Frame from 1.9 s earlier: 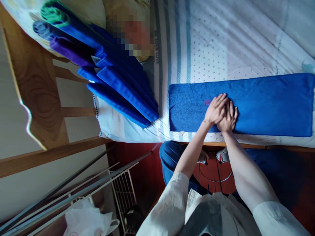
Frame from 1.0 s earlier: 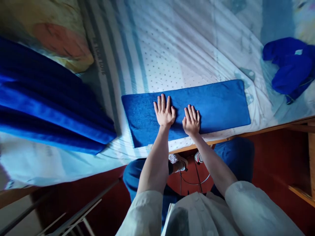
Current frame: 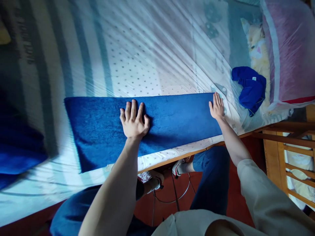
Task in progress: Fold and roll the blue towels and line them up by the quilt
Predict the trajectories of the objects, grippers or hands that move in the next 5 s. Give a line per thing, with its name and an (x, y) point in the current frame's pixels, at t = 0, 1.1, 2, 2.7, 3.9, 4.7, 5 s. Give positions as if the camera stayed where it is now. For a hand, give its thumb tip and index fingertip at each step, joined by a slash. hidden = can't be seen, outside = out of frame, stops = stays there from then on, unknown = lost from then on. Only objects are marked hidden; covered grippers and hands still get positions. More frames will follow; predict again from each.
blue towel with pink logo: (157, 125) (157, 125) (168, 122) (181, 140) hidden outside (174, 171)
left hand: (149, 116)/(143, 101) (146, 151)/(148, 138) (170, 90)/(170, 90) (174, 95)/(174, 91) unknown
right hand: (210, 102)/(213, 93) (172, 150)/(172, 151) (174, 142)/(174, 144) (189, 157)/(188, 160) unknown

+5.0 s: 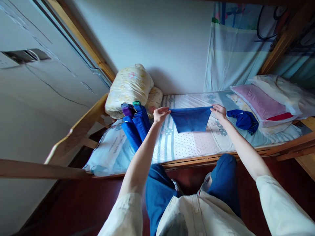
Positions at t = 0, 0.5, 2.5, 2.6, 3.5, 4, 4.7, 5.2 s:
blue towel with pink logo: (190, 119) (190, 134) (190, 144) (190, 144) (189, 143) (190, 144) (189, 139) (188, 137)
left hand: (172, 109)/(169, 109) (176, 145)/(175, 144) (175, 134)/(172, 134) (175, 133)/(172, 133) (177, 126)/(174, 125) (178, 129)/(178, 128) (181, 124)/(178, 122) (186, 132)/(183, 128)
right hand: (208, 109)/(211, 105) (206, 142)/(206, 140) (199, 131)/(202, 133) (198, 130)/(202, 132) (201, 125)/(202, 125) (198, 125)/(200, 124) (191, 123)/(191, 120) (189, 132)/(188, 128)

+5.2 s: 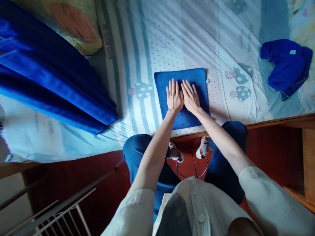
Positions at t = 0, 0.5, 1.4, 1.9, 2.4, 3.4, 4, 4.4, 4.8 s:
blue towel with pink logo: (182, 98) (182, 98) (186, 98) (186, 104) (187, 108) (186, 102) (185, 106) stops
left hand: (179, 91)/(174, 80) (182, 118)/(178, 108) (166, 126)/(167, 127) (164, 127)/(164, 128) (167, 133)/(168, 133) (166, 123)/(165, 122) (164, 126)/(165, 126) (164, 125)/(165, 126) (173, 128)/(173, 122)
right hand: (185, 91)/(183, 82) (187, 116)/(187, 105) (209, 118)/(208, 117) (210, 123)/(211, 123) (210, 128)/(209, 128) (207, 116)/(207, 114) unknown

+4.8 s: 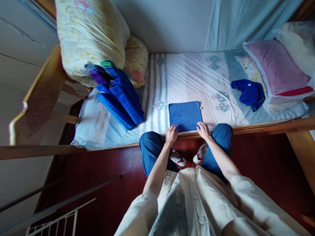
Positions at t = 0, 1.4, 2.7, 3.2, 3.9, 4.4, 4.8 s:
left hand: (176, 130)/(177, 126) (171, 133)/(175, 128) (170, 127)/(171, 128) (170, 127)/(171, 128) (177, 132)/(179, 126) (175, 133)/(177, 127) (172, 136)/(178, 131)

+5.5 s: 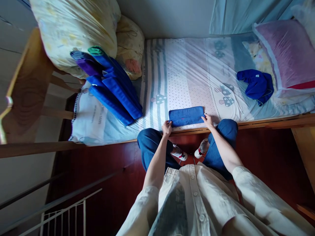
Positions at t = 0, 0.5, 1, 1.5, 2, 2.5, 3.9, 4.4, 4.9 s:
left hand: (170, 121)/(170, 121) (169, 122)/(170, 122) (170, 122)/(170, 123) (170, 123)/(170, 121) (177, 128)/(178, 120) (174, 129)/(176, 123) (169, 120)/(168, 120) (170, 121)/(168, 119) (173, 116)/(171, 116)
right hand: (201, 116)/(201, 115) (201, 116)/(202, 116) (201, 117)/(202, 117) (202, 118)/(202, 116) (199, 123)/(196, 118) (202, 124)/(197, 120) (201, 114)/(202, 117) (201, 115)/(201, 113) (199, 120)/(197, 114)

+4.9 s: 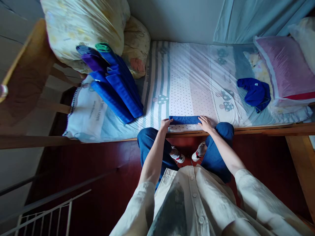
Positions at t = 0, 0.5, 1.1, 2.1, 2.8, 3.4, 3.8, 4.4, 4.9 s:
blue towel with pink logo: (186, 120) (184, 113) (130, 108) (127, 107) (127, 104) stops
left hand: (174, 118)/(171, 118) (175, 109)/(175, 105) (143, 119)/(134, 116) (140, 115)/(133, 116) (136, 120)/(124, 118) (192, 129)/(194, 119) (195, 129)/(195, 122) (191, 131)/(193, 124) (192, 131)/(193, 123)
right hand: (199, 123)/(197, 117) (173, 115)/(173, 108) (101, 108)/(113, 106) (100, 107)/(111, 104) (127, 113)/(137, 99) (224, 111)/(226, 110) (246, 118)/(247, 117) (252, 106)/(252, 104) (241, 107)/(240, 106)

